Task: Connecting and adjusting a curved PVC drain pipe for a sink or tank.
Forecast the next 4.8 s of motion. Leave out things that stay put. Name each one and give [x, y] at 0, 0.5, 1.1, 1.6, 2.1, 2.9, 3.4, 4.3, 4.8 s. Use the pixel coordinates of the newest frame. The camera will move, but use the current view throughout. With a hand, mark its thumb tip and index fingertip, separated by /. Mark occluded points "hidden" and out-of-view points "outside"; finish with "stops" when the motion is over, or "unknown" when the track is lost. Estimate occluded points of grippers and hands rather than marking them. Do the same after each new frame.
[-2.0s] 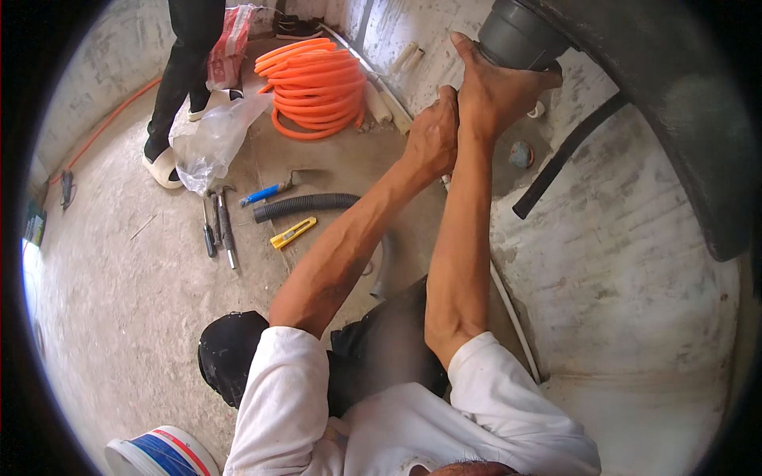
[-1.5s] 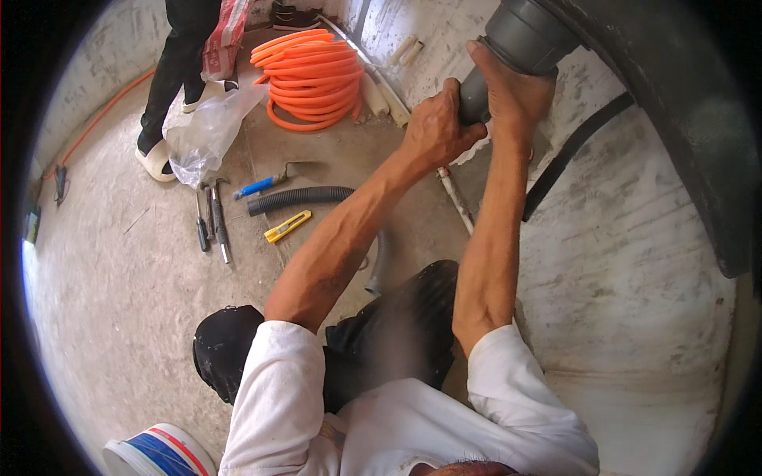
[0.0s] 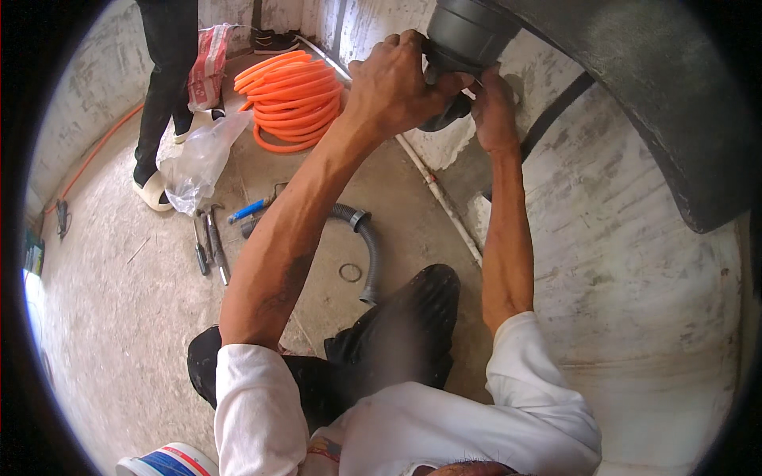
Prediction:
gray curved PVC drain pipe: [450, 107] [454, 107] [446, 108] [463, 109] [443, 92] [439, 89] [447, 91] [450, 84] [445, 89]
left hand: [461, 79]/[418, 54] [470, 77]/[424, 53] [467, 80]/[423, 51] [478, 75]/[437, 58] [445, 98]/[413, 63] [430, 122]/[423, 83] [397, 130]/[409, 103] [466, 118]/[436, 94] [452, 123]/[433, 101]
right hand: [483, 67]/[468, 61] [488, 60]/[469, 52] [477, 67]/[468, 65] [475, 75]/[471, 63] [481, 74]/[468, 65] [448, 102]/[446, 82] [457, 165]/[447, 166] [431, 63]/[455, 40] [431, 63]/[461, 37]

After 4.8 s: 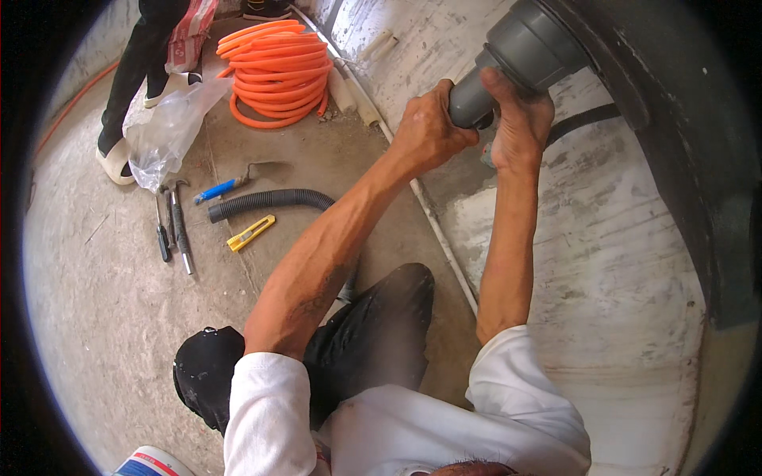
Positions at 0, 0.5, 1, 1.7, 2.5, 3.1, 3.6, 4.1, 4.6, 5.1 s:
gray curved PVC drain pipe: [472, 98] [468, 100] [480, 96] [480, 107] [488, 109] [485, 107] [483, 108] [485, 106] [475, 105] [491, 107]
left hand: [471, 135]/[456, 107] [472, 133]/[456, 105] [474, 135]/[462, 102] [468, 149]/[465, 109] [471, 144]/[465, 117] [469, 143]/[466, 113] [468, 143]/[466, 115] [470, 148]/[467, 118] [465, 144]/[463, 118] [479, 134]/[461, 79]
right hand: [482, 75]/[509, 53] [472, 62]/[506, 50] [517, 57]/[518, 66] [483, 67]/[538, 59] [497, 69]/[540, 58] [489, 61]/[548, 60] [499, 84]/[542, 62] [506, 80]/[540, 71] [496, 87]/[523, 48] [517, 131]/[525, 101]

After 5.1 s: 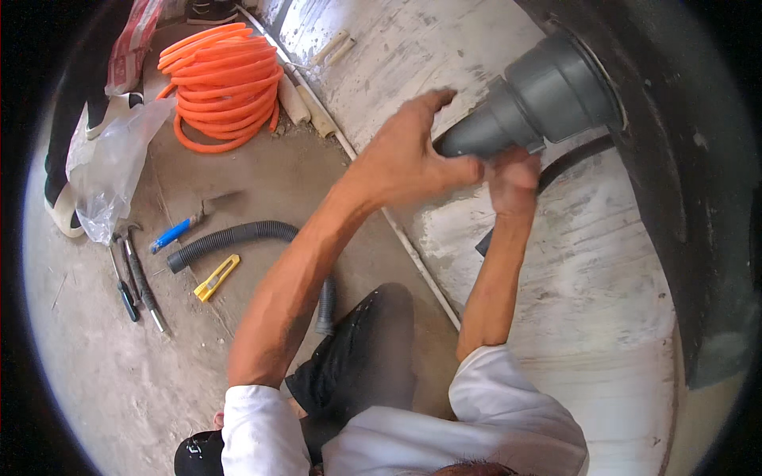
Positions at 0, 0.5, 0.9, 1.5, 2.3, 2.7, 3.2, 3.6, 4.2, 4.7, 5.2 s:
gray curved PVC drain pipe: [474, 131] [490, 107] [488, 103] [487, 100] [487, 88] [489, 92] [447, 135] stops
thin black overflow hose: [560, 164] [560, 164] [560, 164] [560, 164] [560, 164] [560, 164] [560, 164] [532, 177] [549, 129] stops
left hand: [469, 171]/[444, 102] [525, 153]/[487, 94] [519, 149]/[485, 87] [527, 150]/[481, 71] [523, 138]/[482, 66] [524, 137]/[489, 71] [428, 175]/[378, 85] [257, 230]/[234, 216] [254, 243]/[235, 233] [259, 248]/[239, 240] [263, 244]/[244, 236]
right hand: [505, 161]/[508, 121] [439, 179]/[447, 144] [434, 174]/[445, 129] [440, 159]/[448, 115] [442, 156]/[442, 116] [444, 160]/[443, 118] [510, 197]/[519, 160] [499, 221]/[484, 201] [514, 122]/[513, 111] [520, 105]/[522, 91] [512, 106]/[518, 92]

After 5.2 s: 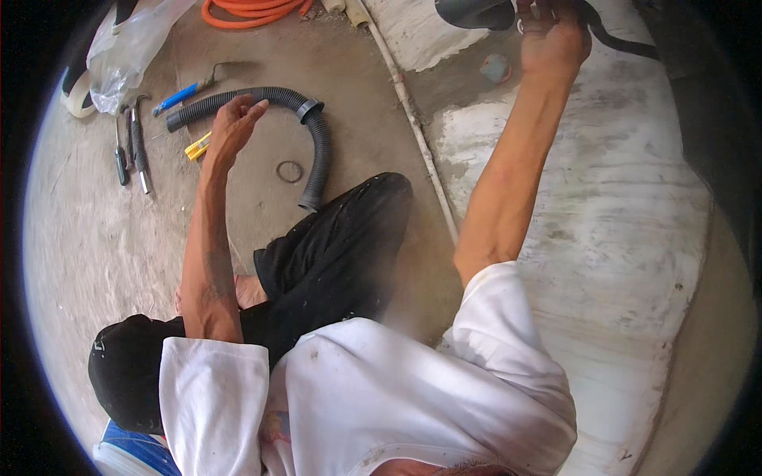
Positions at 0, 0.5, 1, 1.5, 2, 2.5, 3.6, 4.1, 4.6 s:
gray curved PVC drain pipe: [467, 11] [483, 19] [497, 22] [499, 22] [499, 27] [503, 29] hidden hidden [501, 23]
thin black overflow hose: [601, 33] [621, 33] [623, 20] [624, 33] [620, 28] [625, 33] [623, 51] [619, 47] [615, 44]
left hand: [266, 100]/[251, 97] [470, 35]/outside [473, 22]/outside [475, 22]/outside [472, 21]/outside [470, 20]/outside [479, 22]/outside [473, 17]/outside [476, 18]/outside
right hand: [557, 1]/outside [587, 5]/outside outside outside [569, 3]/outside [564, 5]/outside outside [518, 4]/outside outside

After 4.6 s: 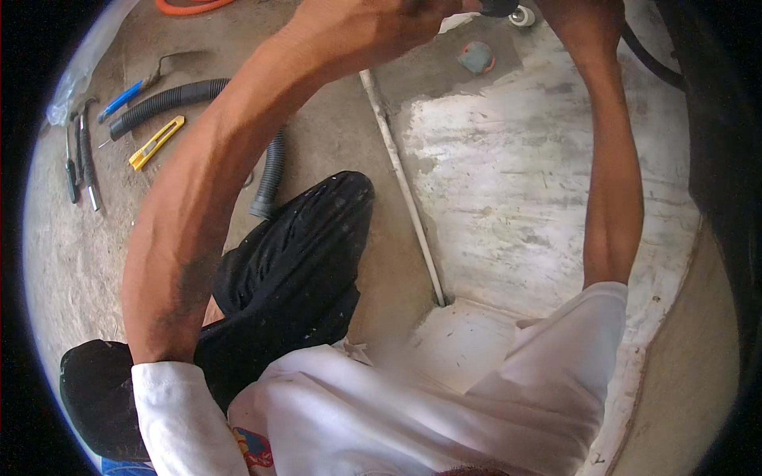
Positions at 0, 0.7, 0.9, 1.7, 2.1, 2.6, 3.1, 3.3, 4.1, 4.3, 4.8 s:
gray curved PVC drain pipe: [497, 6] outside outside [488, 3] outside outside [499, 15] [499, 16] [507, 17] [495, 12] [498, 9]
thin black overflow hose: [643, 56] [673, 69] [640, 57] [638, 45] [647, 52] [639, 48] [643, 52] [640, 54] [637, 55] [626, 49] [638, 67]
left hand: outside outside [465, 3]/outside outside outside [457, 1]/outside [482, 4]/outside [471, 4]/outside [460, 13]/outside outside outside
right hand: outside outside outside outside outside outside outside outside [559, 2]/outside outside outside

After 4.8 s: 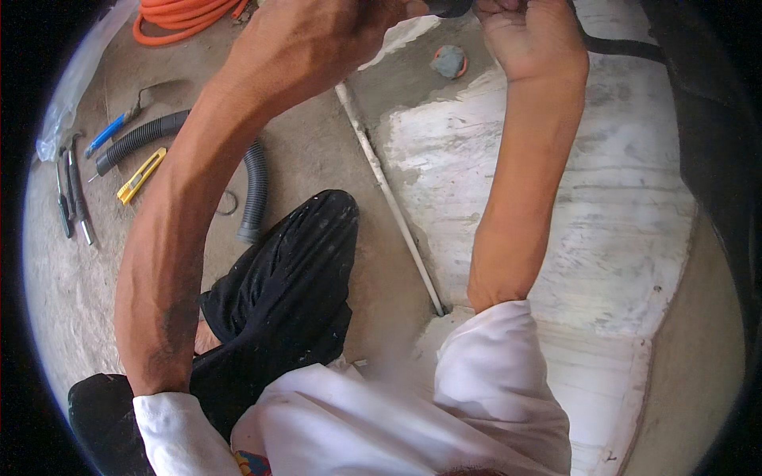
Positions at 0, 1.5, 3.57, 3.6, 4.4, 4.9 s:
gray curved PVC drain pipe: [448, 6] outside outside outside outside outside
thin black overflow hose: [612, 46] [640, 34] [599, 20] [599, 19] [602, 32] [615, 38]
left hand: [408, 1]/outside [390, 6]/outside [392, 8]/outside [392, 7]/outside [407, 2]/outside [406, 6]/outside

